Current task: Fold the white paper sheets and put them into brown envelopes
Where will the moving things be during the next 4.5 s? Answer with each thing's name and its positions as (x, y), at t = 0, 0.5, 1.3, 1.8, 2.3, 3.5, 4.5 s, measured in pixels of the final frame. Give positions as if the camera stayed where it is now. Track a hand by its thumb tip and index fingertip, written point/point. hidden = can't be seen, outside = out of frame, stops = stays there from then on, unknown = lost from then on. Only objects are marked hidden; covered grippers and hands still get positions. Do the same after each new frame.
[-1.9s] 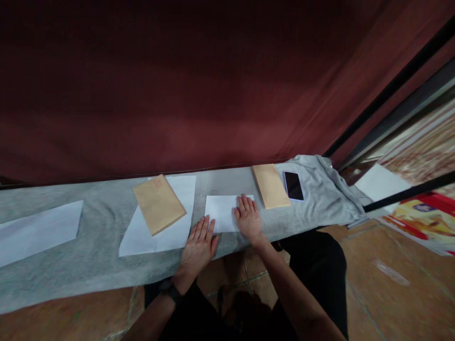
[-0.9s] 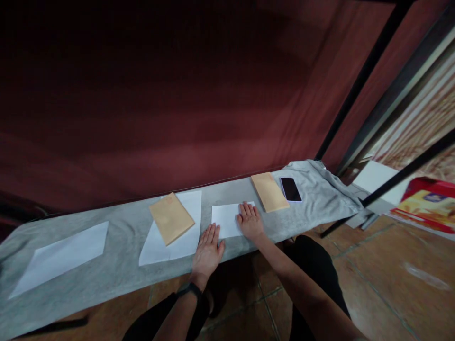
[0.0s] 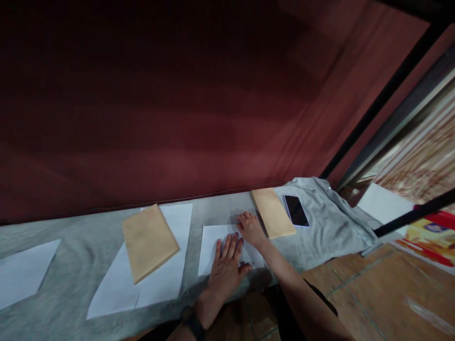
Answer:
left hand: (247, 266)/(243, 242) (246, 265)/(245, 238) (229, 244)/(227, 226) (219, 240)/(219, 223) (219, 233)/(210, 222) (221, 237)/(208, 224) (229, 249)/(223, 232)
right hand: (240, 224)/(237, 221) (237, 222)/(236, 224) (227, 221)/(223, 217) (223, 236)/(224, 223) (235, 237)/(240, 221) (236, 236)/(242, 220) (244, 242)/(247, 226)

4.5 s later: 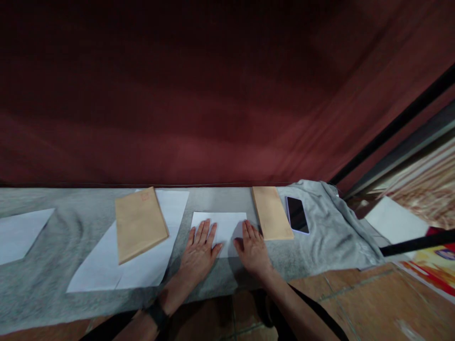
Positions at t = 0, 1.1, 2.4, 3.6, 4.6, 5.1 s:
folded white paper sheet: (220, 234) (222, 205) (216, 245) (217, 226) (216, 239) (216, 239)
left hand: (220, 244)/(216, 226) (182, 211)/(183, 202) (202, 233)/(210, 223) (205, 233)/(207, 234) (196, 243)/(210, 239) (215, 231)/(217, 216)
right hand: (237, 240)/(242, 223) (238, 231)/(227, 225) (242, 262)/(224, 247) (233, 239)/(226, 231) (227, 238)/(221, 226) (220, 226)/(220, 213)

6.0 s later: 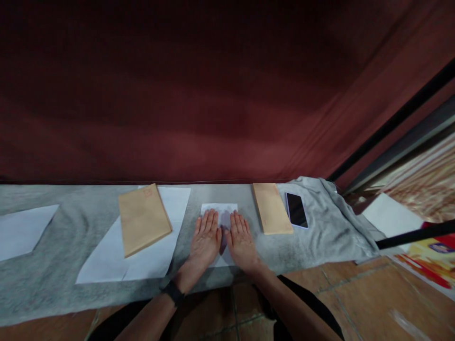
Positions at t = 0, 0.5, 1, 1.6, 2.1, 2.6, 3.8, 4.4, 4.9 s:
folded white paper sheet: (219, 234) (219, 233) (219, 233) (219, 228) (220, 218) stops
left hand: (215, 230)/(215, 214) (217, 243)/(210, 223) (220, 265)/(226, 245) (205, 250)/(217, 241) (207, 229)/(206, 228) (206, 235)/(203, 243) (203, 222)/(202, 226) (203, 222)/(202, 225) (200, 222)/(198, 219)
right hand: (229, 232)/(231, 216) (233, 245)/(235, 226) (242, 241)/(236, 229) (247, 246)/(233, 234) (241, 229)/(238, 236) (238, 232)/(235, 237) (238, 224)/(239, 225) (233, 225)/(234, 215) (226, 228)/(229, 213)

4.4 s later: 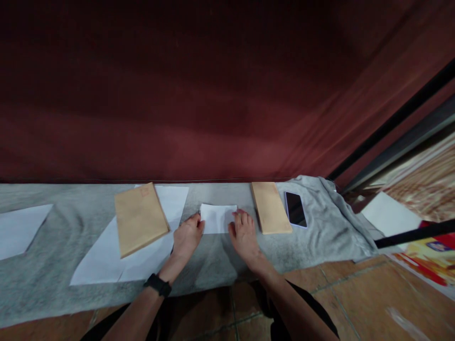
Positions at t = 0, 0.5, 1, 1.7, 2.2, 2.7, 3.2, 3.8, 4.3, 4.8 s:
folded white paper sheet: (218, 219) (217, 220) (217, 219) (218, 219) (217, 220) (232, 204) (221, 216) stops
left hand: (201, 222)/(200, 225) (198, 222)/(197, 219) (226, 225)/(224, 212) (209, 221)/(202, 208) (203, 219)/(198, 207) (212, 214)/(205, 204) unknown
right hand: (232, 225)/(232, 215) (224, 228)/(228, 213) (231, 225)/(228, 211) (234, 223)/(237, 209) (216, 238)/(221, 218) (233, 211)/(227, 208) (238, 221)/(239, 221) (241, 223)/(241, 222) (220, 224)/(221, 213) (227, 220)/(231, 208)

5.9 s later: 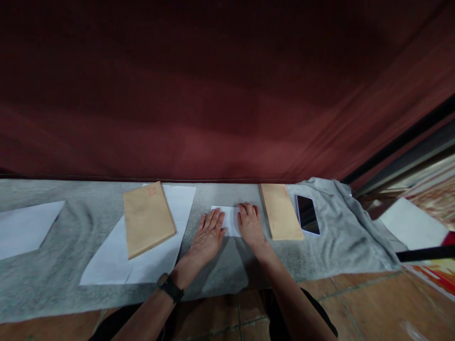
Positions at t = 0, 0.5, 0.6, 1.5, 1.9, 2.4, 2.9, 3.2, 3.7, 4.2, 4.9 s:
left hand: (223, 230)/(224, 215) (222, 228)/(228, 212) (223, 228)/(226, 210) (226, 232)/(223, 215) (227, 240)/(229, 221) (219, 238)/(219, 222) (208, 237)/(221, 228) (215, 226)/(219, 226) (215, 216)/(212, 207) (212, 220)/(215, 204) (209, 226)/(218, 215)
right hand: (240, 214)/(237, 206) (226, 227)/(224, 213) (229, 228)/(229, 214) (241, 229)/(240, 214) (232, 240)/(233, 222) (236, 240)/(240, 220) (235, 239)/(236, 221) (238, 235)/(235, 220) (247, 211)/(249, 219) (246, 210)/(244, 206) (245, 212)/(245, 204)

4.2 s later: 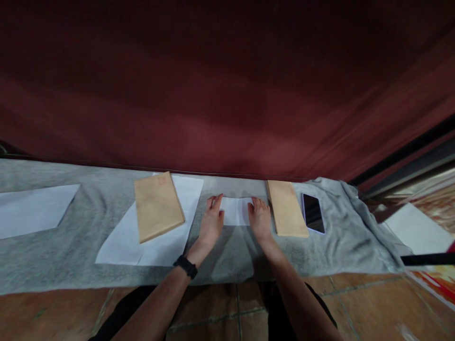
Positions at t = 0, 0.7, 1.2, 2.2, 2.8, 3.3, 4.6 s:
left hand: (219, 212)/(222, 196) (216, 217)/(225, 207) (234, 226)/(236, 208) (224, 219)/(219, 205) (233, 223)/(229, 207) (239, 225)/(243, 209) (224, 215)/(217, 201)
right hand: (252, 204)/(250, 200) (251, 206)/(251, 199) (235, 211)/(233, 202) (240, 221)/(248, 206) (243, 223)/(253, 209) (240, 216)/(239, 206) (246, 216)/(254, 203)

